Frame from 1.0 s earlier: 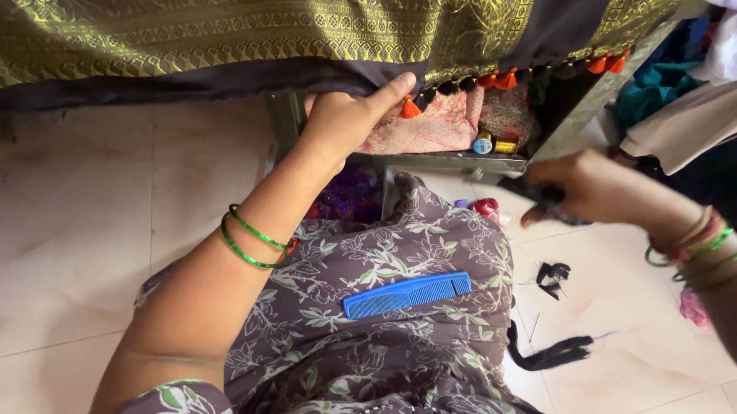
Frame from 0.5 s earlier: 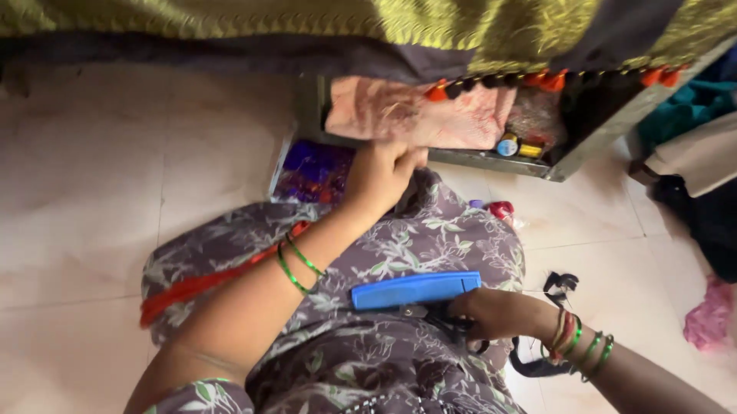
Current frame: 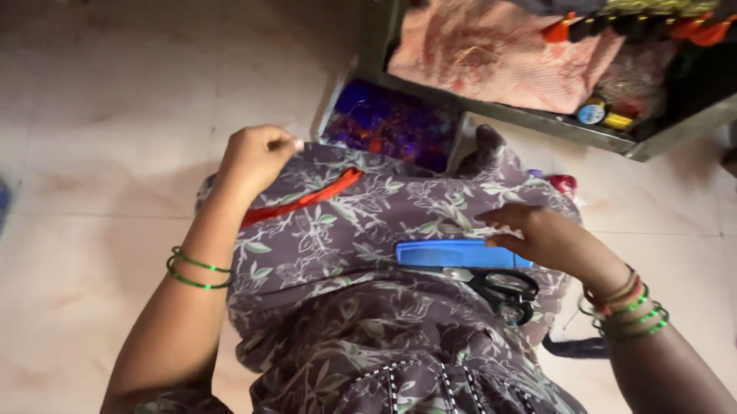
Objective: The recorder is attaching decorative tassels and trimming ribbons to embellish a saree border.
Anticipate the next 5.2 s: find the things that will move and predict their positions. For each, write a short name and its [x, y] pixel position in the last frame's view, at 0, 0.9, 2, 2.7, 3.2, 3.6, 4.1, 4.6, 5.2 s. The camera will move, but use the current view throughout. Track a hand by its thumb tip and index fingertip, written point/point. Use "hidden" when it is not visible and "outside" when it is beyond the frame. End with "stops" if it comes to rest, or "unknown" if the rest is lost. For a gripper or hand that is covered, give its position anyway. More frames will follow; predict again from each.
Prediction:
blue plastic comb: [461, 254] [461, 254] [437, 251] [594, 221] [520, 214] [566, 209] [615, 231] [622, 227] [427, 268]
orange thread bundle with needle: [294, 204] [413, 233] [570, 176] [552, 204] [528, 206] [506, 201] [499, 203] [502, 197] hidden
left hand: [302, 140]/[294, 138] [382, 215]/[379, 204] [424, 175]/[435, 170] [421, 200]/[422, 212] [395, 197]/[397, 207] [386, 195]/[389, 205] [373, 190]/[375, 200] [371, 171]/[375, 179] [544, 158]/[535, 151]
right hand: [488, 245]/[480, 220] [437, 181]/[413, 188] [473, 261]/[478, 233] [595, 246]/[597, 251] [560, 252]/[563, 247] [575, 248]/[582, 247] [608, 263]/[613, 268] [619, 264]/[614, 266] [556, 148]/[565, 136]

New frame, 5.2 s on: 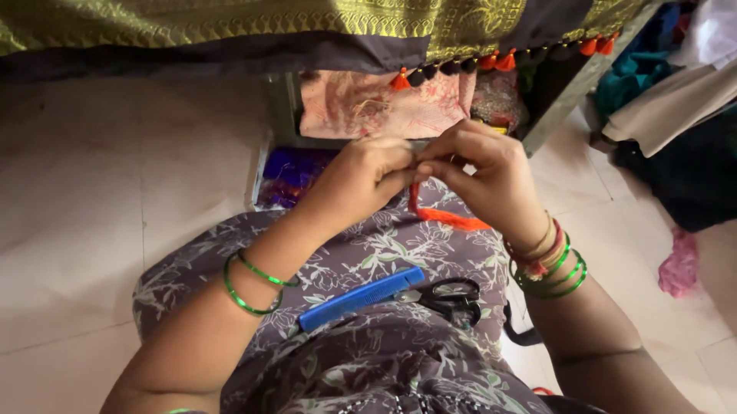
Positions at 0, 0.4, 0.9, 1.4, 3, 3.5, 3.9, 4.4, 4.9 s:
orange thread bundle with needle: [428, 213] [428, 201] [505, 122] [491, 153] [516, 109] [547, 129] [502, 158] [444, 198] [439, 209]
left hand: [420, 174]/[412, 170] [435, 172]/[443, 167] [396, 214]/[399, 224] [401, 227]/[405, 207] [446, 181]/[450, 188] [388, 222]/[385, 237] [374, 228]/[374, 224] [428, 194]/[431, 185] [425, 211]/[427, 203]
right hand: [424, 164]/[426, 153] [442, 116]/[444, 109] [598, 20]/[569, 27] [593, 19]/[564, 47] [644, 25]/[619, 13] unknown

